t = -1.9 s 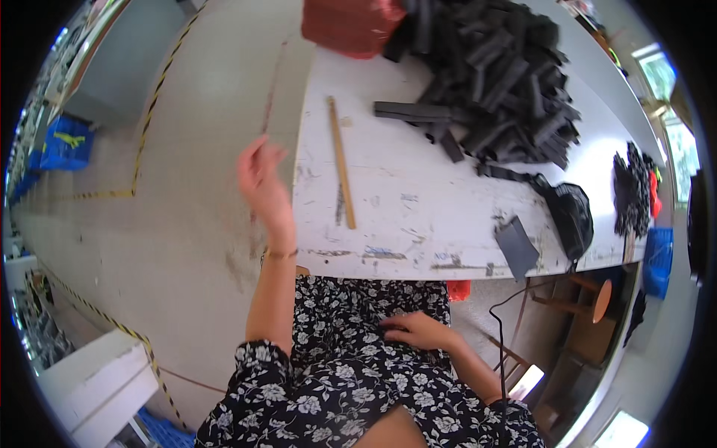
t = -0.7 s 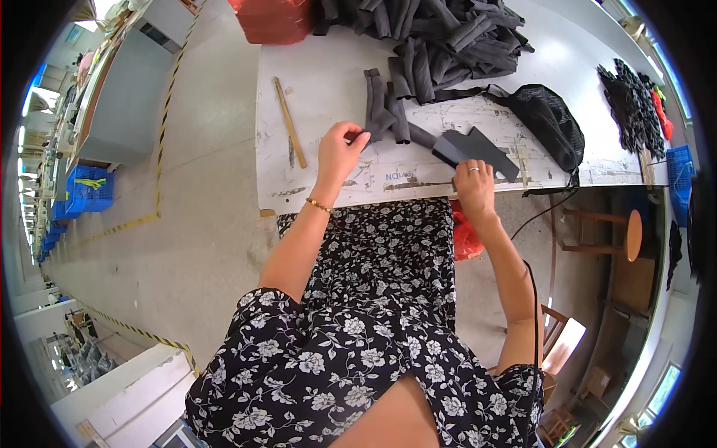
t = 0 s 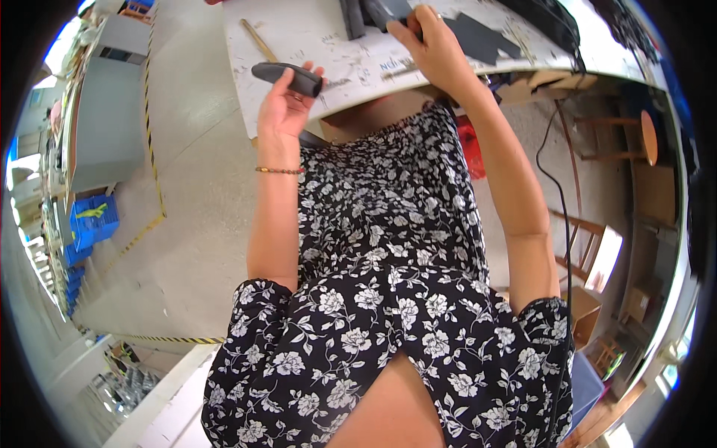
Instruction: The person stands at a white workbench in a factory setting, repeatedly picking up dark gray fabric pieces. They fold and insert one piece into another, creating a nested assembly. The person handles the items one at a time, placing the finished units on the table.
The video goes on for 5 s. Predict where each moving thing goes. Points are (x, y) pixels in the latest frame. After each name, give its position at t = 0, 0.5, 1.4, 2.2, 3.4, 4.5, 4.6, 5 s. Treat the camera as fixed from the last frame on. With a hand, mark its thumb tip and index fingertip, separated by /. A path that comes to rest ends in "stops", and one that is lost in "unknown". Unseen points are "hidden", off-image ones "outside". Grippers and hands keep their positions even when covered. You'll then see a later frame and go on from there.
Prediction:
dark gray fabric sleeve: (287, 77) (311, 54) (338, 62) (306, 69) (310, 76) (322, 80) (328, 84) (370, 73)
flat black insert strip: (389, 11) (461, 41) (414, 70) (366, 93) hidden hidden hidden hidden
left hand: (287, 70)/(298, 69) (319, 48)/(327, 43) (346, 53)/(350, 52) (340, 56)/(357, 53) (303, 59)/(322, 45) (276, 76)/(281, 70) (283, 73)/(291, 68) (313, 19)/(315, 21)
right hand: (390, 33)/(412, 26) (455, 60)/(468, 27) (431, 82)/(408, 59) (362, 98)/(361, 75) (367, 91)/(366, 83) (366, 74)/(364, 65) (368, 76)/(367, 69) (407, 62)/(414, 46)

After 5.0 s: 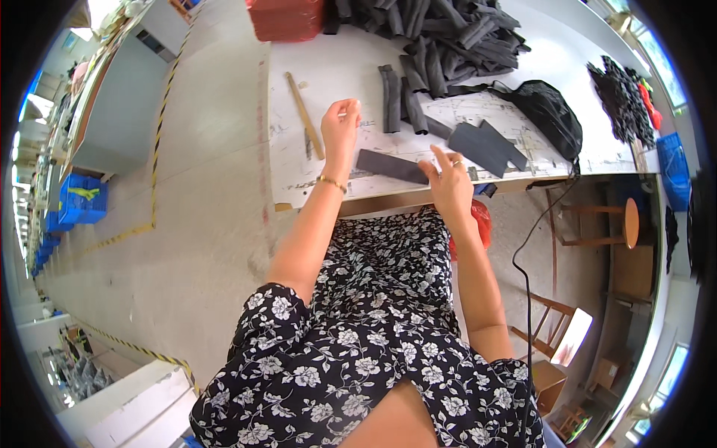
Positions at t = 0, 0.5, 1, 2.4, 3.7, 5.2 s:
dark gray fabric sleeve: (390, 99) (372, 112) (367, 135) (351, 153) (341, 165) (331, 164)
flat black insert strip: hidden (458, 158) (372, 170) (406, 173) hidden hidden
left hand: (357, 102)/(357, 102) (369, 115)/(368, 114) (375, 142)/(379, 140) (383, 161)/(371, 141) (347, 148)/(364, 138) (329, 147)/(350, 125)
right hand: (428, 165)/(437, 150) (476, 165)/(474, 157) (391, 179)/(395, 168) (407, 185)/(405, 155) (394, 190)/(398, 186) (381, 172)/(384, 169)

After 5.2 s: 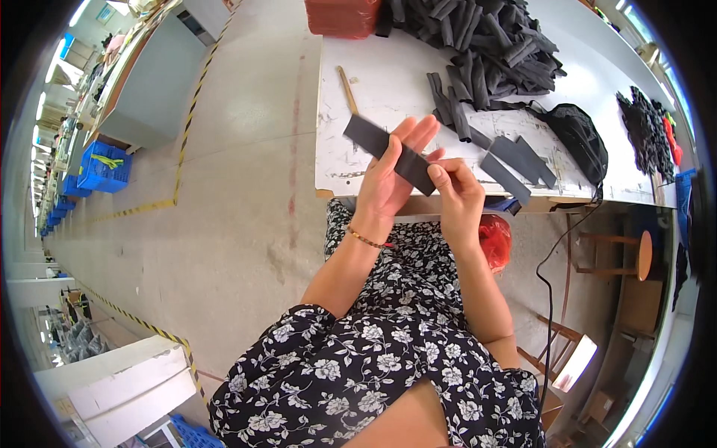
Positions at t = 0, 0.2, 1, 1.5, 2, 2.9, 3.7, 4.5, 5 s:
dark gray fabric sleeve: (390, 153) (399, 167) (421, 180) (443, 164) stops
dark gray fabric sleeve: (439, 97) (439, 97) (439, 97) (439, 99) (417, 103) (423, 136) (413, 139) (404, 144) (408, 140)
flat black insert strip: (505, 178) (505, 178) (505, 178) (499, 172) (519, 149) (464, 162) (459, 181) hidden hidden
left hand: (389, 139)/(409, 122) (361, 151)/(370, 140) (394, 150)/(398, 147) (430, 97)/(419, 103) (411, 106)/(408, 105) (423, 129)/(425, 130) (437, 135)/(450, 138) (422, 138)/(438, 137) (421, 129)/(436, 127)
right hand: (431, 170)/(433, 167) (438, 182)/(446, 176) (451, 198)/(445, 201) (497, 185)/(505, 175) (518, 165)/(522, 148) (464, 179)/(466, 161) (448, 189)/(456, 170) (443, 183)/(448, 177) (450, 174)/(454, 170)

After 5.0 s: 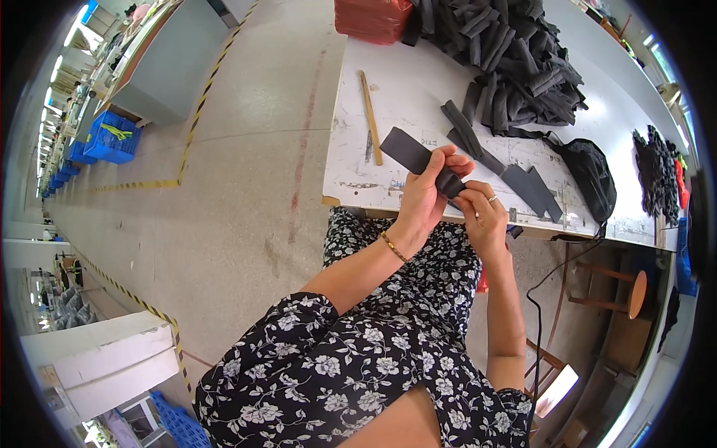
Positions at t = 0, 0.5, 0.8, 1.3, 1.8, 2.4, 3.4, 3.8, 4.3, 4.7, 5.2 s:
dark gray fabric sleeve: (422, 161) (419, 160) (419, 157) (417, 156) (429, 165) (449, 189) (455, 197) stops
dark gray fabric sleeve: (463, 128) (463, 128) (463, 128) (463, 128) (463, 128) (463, 128) (441, 148) (407, 148) (411, 150) (415, 154) (416, 156)
dark gray fabric sleeve: (485, 158) (485, 158) (485, 158) (485, 158) (485, 158) (485, 158) (472, 146) (477, 149) stops
flat black insert strip: hidden hidden hidden hidden hidden hidden (525, 198) (475, 187) (456, 185) (465, 182) (453, 209)
left hand: (436, 151)/(452, 149) (438, 153)/(453, 152) (433, 146)/(449, 145) (430, 145)/(448, 142) (391, 139)/(405, 132) (424, 121)/(423, 122) (436, 142)/(440, 142) (415, 138)/(421, 139) (421, 144)/(423, 144) (428, 148)/(427, 145) (434, 151)/(446, 140)
right hand: (459, 198)/(463, 195) (457, 194)/(460, 190) (454, 194)/(457, 190) (450, 191)/(454, 184) (457, 179)/(463, 176) (483, 202)/(487, 199) (481, 170)/(487, 168) (471, 205)/(480, 187) (471, 198)/(471, 187) (480, 194)/(479, 184) (450, 210)/(466, 185)

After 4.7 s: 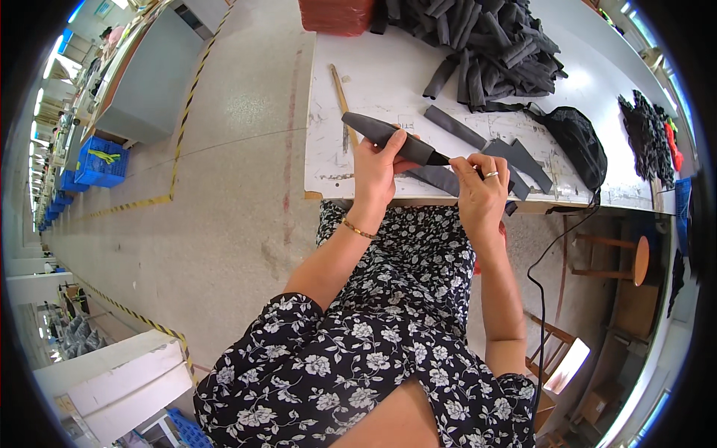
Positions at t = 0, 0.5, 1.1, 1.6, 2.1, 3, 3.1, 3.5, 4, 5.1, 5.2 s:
dark gray fabric sleeve: (389, 138) (387, 138) (392, 148) (394, 151) (391, 148) (401, 151) (401, 151) (383, 153) (359, 164) (356, 186) (365, 166)
flat black insert strip: (445, 160) (433, 188) hidden hidden hidden hidden hidden hidden hidden hidden hidden
left hand: (402, 131)/(401, 128) (405, 131)/(418, 120) (414, 144)/(431, 139) (391, 129)/(409, 123) (392, 132)/(408, 124) (379, 131)/(394, 125) (364, 141)/(370, 137) (219, 203)/(222, 206) (321, 172)/(327, 174) (310, 172)/(316, 171) (311, 167)/(322, 166)
right hand: (461, 171)/(458, 160) (432, 191)/(444, 162) (427, 191)/(435, 177) (436, 180)/(442, 178) (432, 178)/(438, 175) (449, 162)/(445, 166) (447, 162)/(443, 165) (430, 159)/(427, 163) (405, 164)/(406, 169) (404, 189)/(406, 185) (404, 189)/(404, 181)

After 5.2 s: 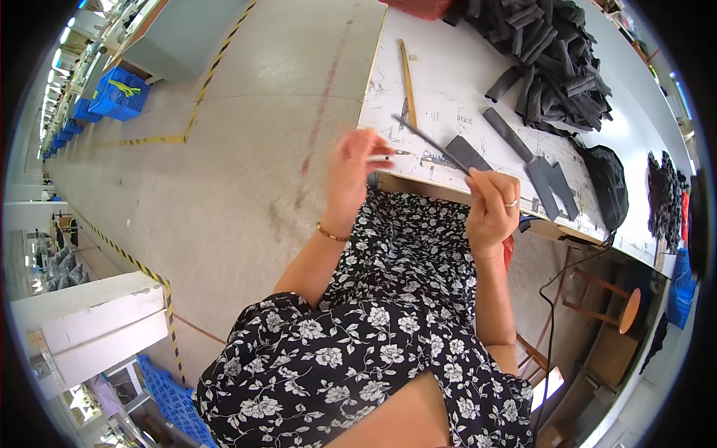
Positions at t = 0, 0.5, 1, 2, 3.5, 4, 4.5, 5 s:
dark gray fabric sleeve: (437, 147) (434, 173) (434, 178) (429, 170) (480, 167) (487, 159) stops
dark gray fabric sleeve: (509, 133) (509, 133) (509, 133) (509, 133) (509, 133) (509, 133) (494, 131) (474, 112)
left hand: (372, 132)/(382, 134) (418, 149)/(422, 155) (404, 143)/(411, 147) (421, 168)/(428, 162) (461, 168)/(475, 153) (482, 151)/(483, 137) (489, 126)/(495, 129) (473, 106)/(489, 119)
right hand: (464, 180)/(470, 172) (460, 189)/(442, 184) (451, 191)/(434, 194) (444, 197)/(440, 196) (488, 189)/(500, 168) (520, 151)/(526, 147) (533, 198)/(543, 188) (546, 183)/(551, 180)

